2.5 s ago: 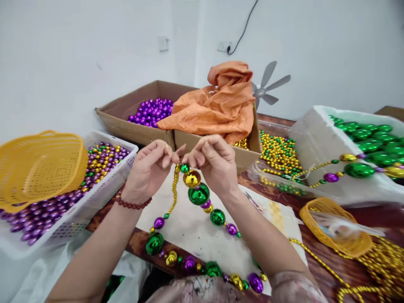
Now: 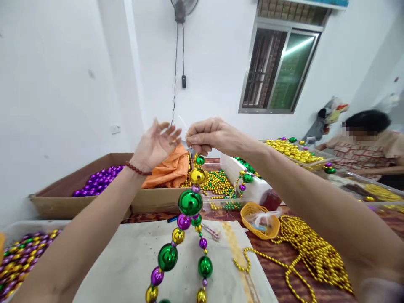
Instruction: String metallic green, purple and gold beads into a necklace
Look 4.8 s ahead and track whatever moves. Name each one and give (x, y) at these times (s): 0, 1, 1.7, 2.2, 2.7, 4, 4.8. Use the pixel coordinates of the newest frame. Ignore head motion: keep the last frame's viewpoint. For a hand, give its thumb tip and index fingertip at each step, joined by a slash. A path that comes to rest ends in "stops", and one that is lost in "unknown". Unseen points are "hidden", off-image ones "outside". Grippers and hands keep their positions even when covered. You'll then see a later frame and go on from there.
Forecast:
green, purple and gold bead necklace: (186, 231) (204, 231) (227, 209) (219, 211) (209, 215) (183, 272) (191, 274)
left hand: (171, 122)/(173, 130) (224, 159)/(219, 153) (240, 107)/(238, 114) unknown
right hand: (183, 142)/(192, 147) (204, 141)/(209, 147) (240, 81)/(235, 100) unknown

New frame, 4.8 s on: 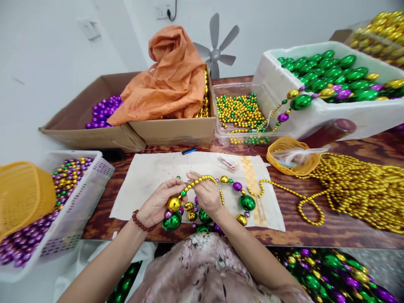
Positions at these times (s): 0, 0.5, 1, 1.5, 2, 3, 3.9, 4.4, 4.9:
left hand: (188, 188)/(182, 187) (184, 190)/(177, 191) (177, 188)/(173, 189) (178, 194)/(178, 197) (175, 195)/(173, 198) (171, 190)/(169, 194) (173, 188)/(169, 190) (174, 193)/(167, 194) (170, 189)/(170, 192)
right hand: (196, 187)/(182, 186) (189, 194)/(181, 194) (185, 198)/(185, 198) (183, 193)/(183, 194) (173, 185)/(177, 194) (181, 189)/(183, 193) (174, 187)/(170, 187) (175, 193)/(177, 198) (172, 191)/(172, 193)

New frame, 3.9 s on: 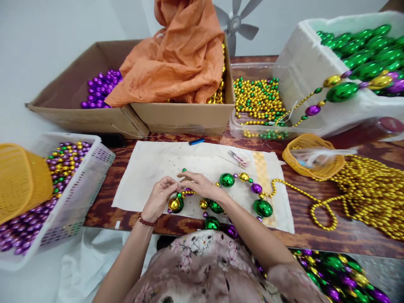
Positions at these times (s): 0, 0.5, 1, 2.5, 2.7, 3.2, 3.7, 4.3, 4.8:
left hand: (181, 184)/(176, 185) (181, 189)/(174, 189) (177, 184)/(177, 187) (182, 182)/(177, 179) (183, 183)/(178, 182) (180, 180)/(174, 181) (176, 181)/(173, 183) (173, 181)/(175, 184) (174, 184)/(173, 186)
right hand: (181, 181)/(176, 181) (182, 189)/(184, 194) (179, 186)/(179, 188) (185, 164)/(187, 165) (172, 164)/(171, 165) (183, 182)/(181, 186) (178, 180)/(177, 182) (176, 182)/(176, 182) (185, 167)/(186, 167)

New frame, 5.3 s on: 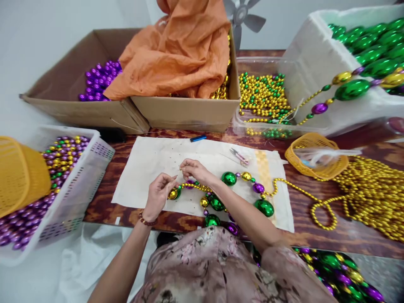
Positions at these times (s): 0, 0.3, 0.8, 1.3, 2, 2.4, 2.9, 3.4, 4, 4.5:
green, purple and gold bead necklace: (218, 201) (219, 200) (220, 199) (218, 200) (215, 202) (214, 201) (212, 202) (211, 207) (216, 202) (216, 198)
pink-handled thread snips: (239, 157) (239, 157) (241, 153) (233, 148) (188, 180) (188, 181) (212, 163) (238, 164) stops
left hand: (176, 181)/(172, 185) (179, 180)/(175, 182) (179, 174)/(174, 175) (178, 172)/(175, 175) (178, 174)/(177, 176) (178, 175)/(177, 177) (177, 175)/(176, 178) (176, 175)/(175, 178) (93, 230)/(90, 238) (123, 234)/(116, 240)
right hand: (180, 171)/(183, 169) (178, 166)/(176, 167) (236, 154)/(232, 154) (234, 152)/(229, 150) (189, 183)/(185, 186) (190, 184)/(185, 185) (214, 167)/(212, 167) (199, 182)/(199, 176) (186, 184)/(188, 185) (186, 183)/(187, 184)

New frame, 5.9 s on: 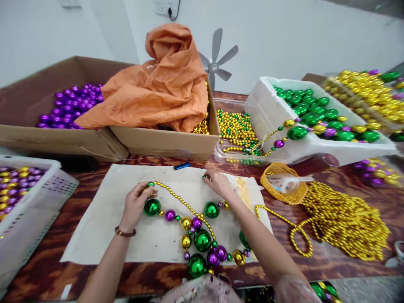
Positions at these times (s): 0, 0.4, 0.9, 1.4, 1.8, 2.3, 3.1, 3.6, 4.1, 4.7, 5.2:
green, purple and gold bead necklace: (199, 231) (198, 225) (191, 215) (188, 209) (188, 207) (190, 209) (192, 213) stops
blue lighter: (182, 166) (182, 166) (178, 164) (164, 166) (161, 167) (171, 161) (174, 161) (176, 162) (173, 164) stops
left hand: (154, 187)/(152, 184) (161, 175)/(162, 175) (161, 171)/(162, 172) (154, 169)/(158, 171) (157, 166)/(158, 168) (159, 168)/(162, 164) (172, 174)/(167, 168) (170, 175)/(166, 172) (168, 175)/(163, 178) (169, 178)/(166, 177) (169, 179)/(168, 174)
right hand: (206, 178)/(206, 177) (189, 170)/(188, 168) (179, 166)/(173, 167) (159, 164)/(167, 171) (158, 166)/(165, 173) (165, 166)/(170, 169) (166, 166)/(168, 169) (171, 161)/(173, 169) (168, 159)/(178, 170) (169, 162)/(178, 171) (169, 162)/(177, 173)

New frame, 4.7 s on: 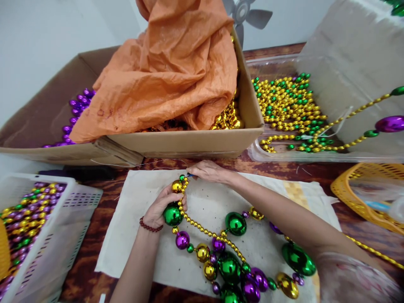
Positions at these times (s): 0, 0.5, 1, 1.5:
left hand: (184, 195)/(182, 190) (185, 197)/(185, 185) (185, 199)/(181, 181) (177, 198)/(172, 184)
right hand: (185, 169)/(198, 180) (185, 170)/(196, 181) (186, 170)/(197, 180) (200, 176)/(199, 176)

